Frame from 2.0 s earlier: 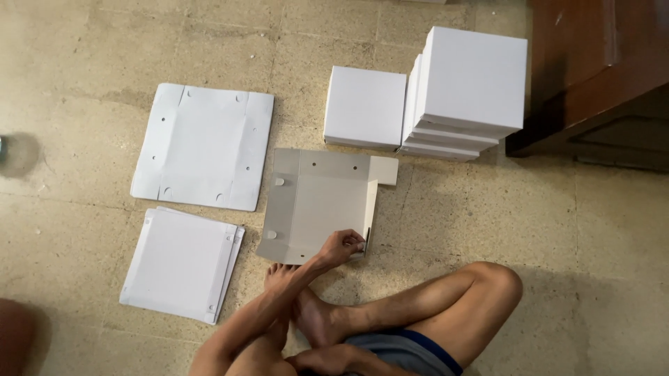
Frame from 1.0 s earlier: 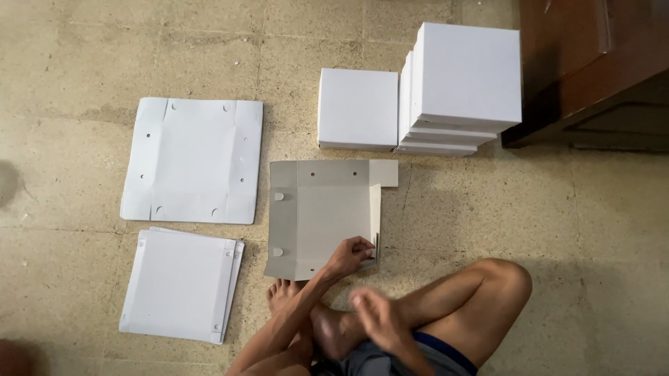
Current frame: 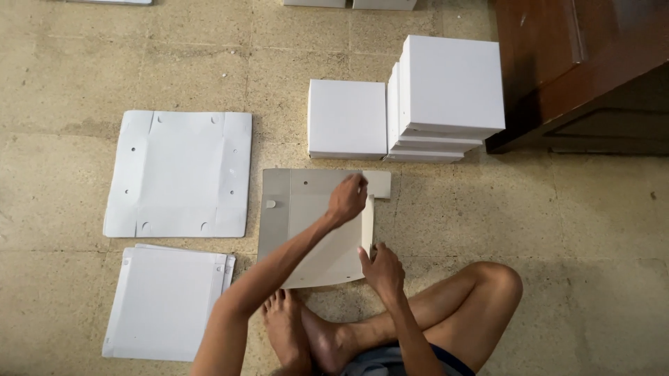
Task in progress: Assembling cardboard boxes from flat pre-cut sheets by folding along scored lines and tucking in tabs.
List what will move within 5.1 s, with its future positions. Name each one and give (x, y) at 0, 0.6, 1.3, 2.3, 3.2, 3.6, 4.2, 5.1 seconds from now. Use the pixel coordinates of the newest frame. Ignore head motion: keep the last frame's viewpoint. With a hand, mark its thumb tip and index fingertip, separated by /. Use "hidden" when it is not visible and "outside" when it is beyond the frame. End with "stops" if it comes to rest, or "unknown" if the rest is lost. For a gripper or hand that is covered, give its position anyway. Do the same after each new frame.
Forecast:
grey-lined cardboard box tray: (319, 227) (316, 227) (305, 227) (305, 225) (304, 223) (307, 227) (315, 234) (334, 240)
left hand: (364, 190)/(364, 185) (364, 179)/(369, 183) (352, 213)/(351, 201) (357, 220)/(360, 212) (363, 227)/(367, 217) (361, 227)/(360, 209) (256, 265)/(234, 256) (288, 227)/(284, 205)
right hand: (361, 249)/(374, 254) (374, 211)/(372, 218) (368, 209)/(363, 217) (365, 211)/(363, 219) (358, 208)/(358, 220) (355, 201)/(362, 202) (362, 198)/(363, 208) (370, 277)/(378, 270)

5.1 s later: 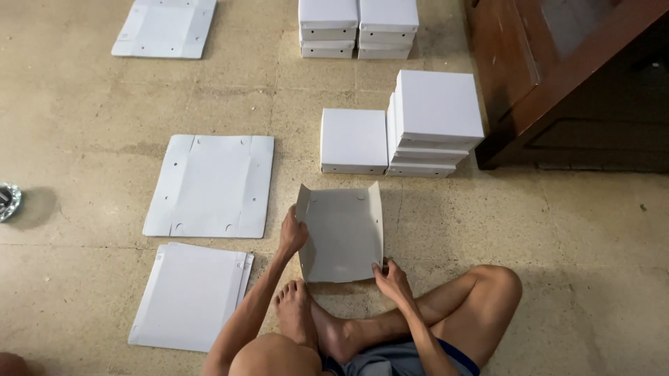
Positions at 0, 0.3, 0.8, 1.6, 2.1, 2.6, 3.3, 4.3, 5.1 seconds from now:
grey-lined cardboard box tray: (341, 235) (343, 232) (345, 228) (349, 243) (352, 248) (352, 246) (351, 250) (349, 245) (342, 243)
left hand: (301, 224)/(298, 206) (303, 209)/(306, 200) (307, 197)/(318, 191) (313, 205)/(321, 206) (330, 212)/(328, 218) (335, 208)/(330, 214) (362, 232)/(380, 216) (340, 196)/(342, 186) (324, 204)/(329, 208)
right hand: (372, 264)/(380, 264) (380, 218)/(396, 208) (384, 207)/(392, 197) (394, 210)/(399, 208) (391, 211)/(388, 202) (391, 208)/(393, 193) (389, 211)/(392, 199) (391, 212)/(382, 209) (370, 208)/(366, 216)

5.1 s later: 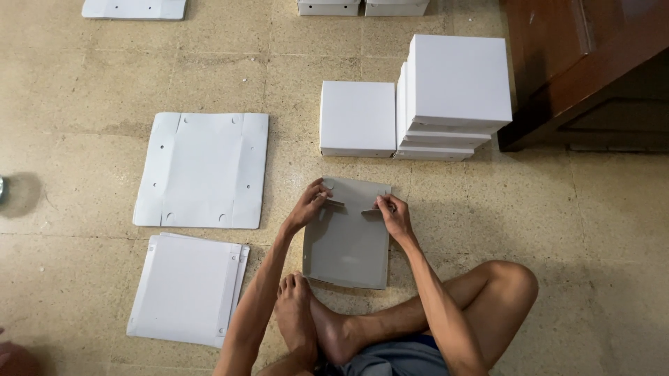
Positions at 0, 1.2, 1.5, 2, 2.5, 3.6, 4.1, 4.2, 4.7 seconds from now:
grey-lined cardboard box tray: (347, 236) (351, 244) (346, 240) (328, 215) (317, 202) (323, 209) stops
left hand: (327, 194)/(332, 198) (332, 194)/(330, 194) (351, 182)/(349, 180) (370, 191)/(367, 189) (361, 185)/(355, 183) (361, 237)/(357, 234) stops
right hand: (378, 197)/(374, 206) (376, 206)/(381, 213) (381, 213)/(389, 218) (366, 230)/(374, 216) (359, 211)/(362, 188) (365, 233)/(364, 236) stops

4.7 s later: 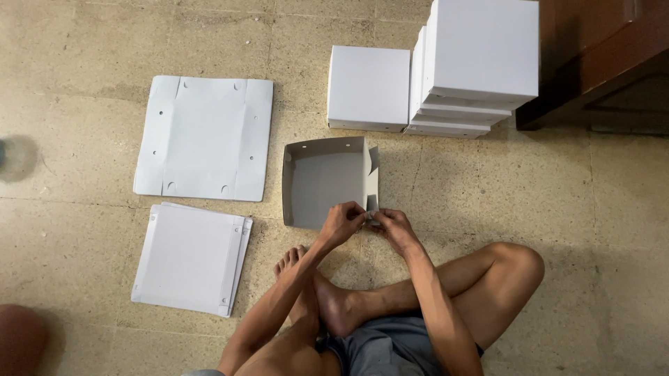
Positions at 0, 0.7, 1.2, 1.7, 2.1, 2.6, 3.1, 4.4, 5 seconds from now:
left hand: (365, 216)/(364, 217) (366, 214)/(365, 212) (361, 217)/(362, 209) (362, 214)/(365, 214) (358, 207)/(360, 210) (357, 208)/(357, 208) (371, 145)/(359, 147) (354, 168)/(356, 171) (357, 169)/(358, 169)
right hand: (370, 212)/(368, 217) (364, 211)/(365, 214) (367, 210)/(364, 215) (367, 209)/(366, 215) (372, 210)/(367, 213) (363, 211)/(366, 218) (359, 217)/(367, 220) (371, 167)/(367, 177) (362, 169)/(364, 177)

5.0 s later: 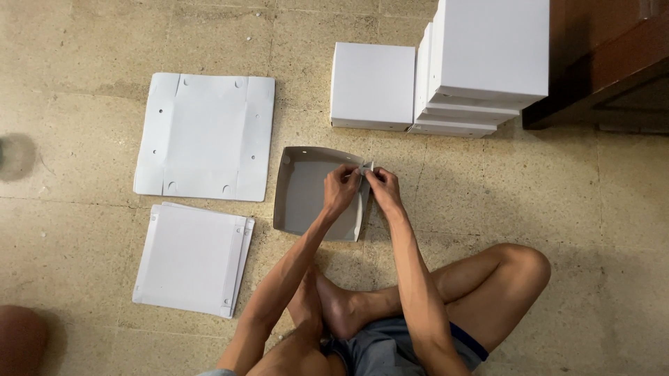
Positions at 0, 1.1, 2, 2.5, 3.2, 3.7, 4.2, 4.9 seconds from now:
grey-lined cardboard box tray: (319, 193) (316, 187) (326, 192) (353, 181) (352, 184) stops
left hand: (358, 171)/(359, 171) (368, 180)/(367, 166) (305, 165)/(304, 144) (322, 152)/(332, 139) (320, 152)/(328, 144) (320, 153)/(328, 144) (320, 152)/(327, 143) (325, 236)/(305, 199)
right hand: (363, 171)/(365, 179) (370, 171)/(367, 183) (362, 164)/(371, 146) (393, 155)/(381, 142) (389, 156)/(381, 147) (389, 156)/(381, 146) (389, 157)/(381, 146) (375, 244)/(389, 206)

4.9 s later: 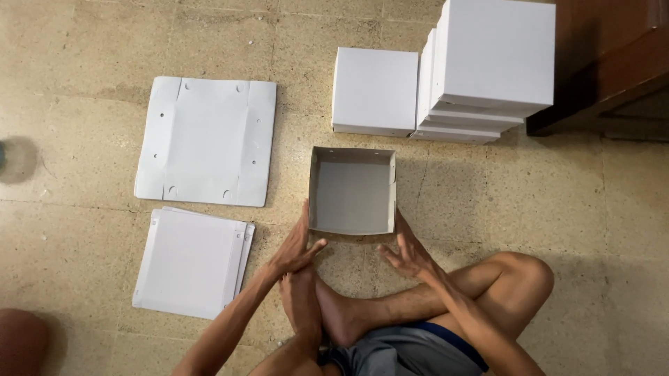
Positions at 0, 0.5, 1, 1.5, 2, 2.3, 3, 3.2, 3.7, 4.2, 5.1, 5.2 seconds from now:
grey-lined cardboard box tray: (352, 191) (356, 184) (337, 184) (350, 182) (358, 194) stops
closed white cardboard box: (375, 91) (375, 91) (375, 91) (375, 91) (375, 91) (375, 91) (374, 79) (374, 80) (377, 77) (379, 61) (388, 45) (388, 45)
stack of white cardboard boxes: (489, 69) (489, 69) (489, 69) (489, 69) (489, 69) (489, 69) (489, 69) (489, 69) (490, 59) (489, 36) (499, 28) (499, 28)
left hand: (327, 239)/(307, 202) (323, 222)/(315, 195) (301, 209)/(293, 187) (328, 223)/(310, 191) (330, 238)/(315, 202) (317, 155)/(304, 125) (365, 121)/(375, 93) (365, 121)/(376, 93) (366, 117)/(377, 89) (369, 101)/(379, 73) (370, 77)/(362, 44) (348, 105)/(335, 75)
right hand: (377, 247)/(391, 209) (381, 224)/(393, 202) (358, 248)/(377, 221) (381, 225)/(391, 201) (381, 244)/(398, 218) (408, 172)/(416, 151) (381, 122)/(382, 100) (425, 143)/(427, 137) (435, 134)/(491, 128) (432, 116)/(486, 110) (433, 132)/(471, 130) (432, 149)/(464, 144)

